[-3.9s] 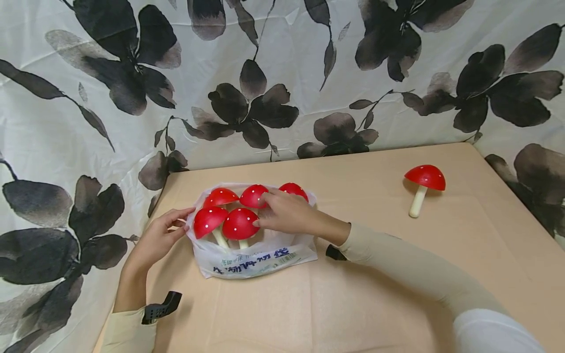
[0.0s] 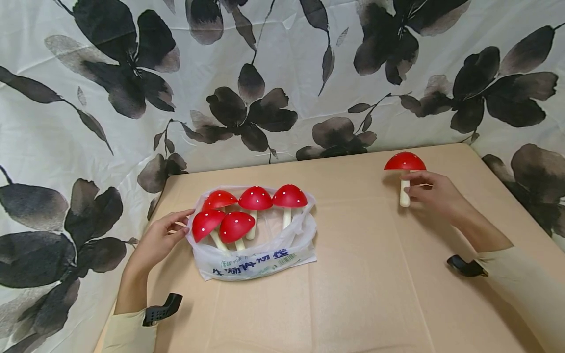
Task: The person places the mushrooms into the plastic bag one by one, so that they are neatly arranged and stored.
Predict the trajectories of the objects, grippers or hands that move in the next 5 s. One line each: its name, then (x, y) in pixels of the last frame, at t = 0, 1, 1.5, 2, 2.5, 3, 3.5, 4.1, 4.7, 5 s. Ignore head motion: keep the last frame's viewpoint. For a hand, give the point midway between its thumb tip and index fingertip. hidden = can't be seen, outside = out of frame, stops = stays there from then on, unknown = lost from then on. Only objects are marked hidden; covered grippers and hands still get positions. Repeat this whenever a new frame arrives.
red-capped toy mushroom with white stem: (405, 169) (348, 165) (325, 164) (303, 167) (282, 173) (262, 192) (262, 208) (270, 214) (271, 219) (271, 223)
right hand: (404, 184) (352, 180) (328, 178) (304, 183) (282, 190) (264, 208) (266, 227) (281, 215) (271, 212) (271, 217)

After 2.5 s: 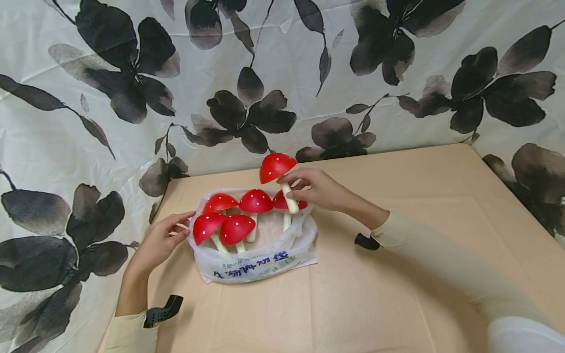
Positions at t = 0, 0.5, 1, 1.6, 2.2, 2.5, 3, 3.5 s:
red-capped toy mushroom with white stem: (279, 174) (260, 193) (261, 208) (268, 214) (269, 219) (270, 222) stops
right hand: (281, 192) (264, 209) (266, 229) (280, 217) (271, 213) (271, 218) (270, 220) (268, 222)

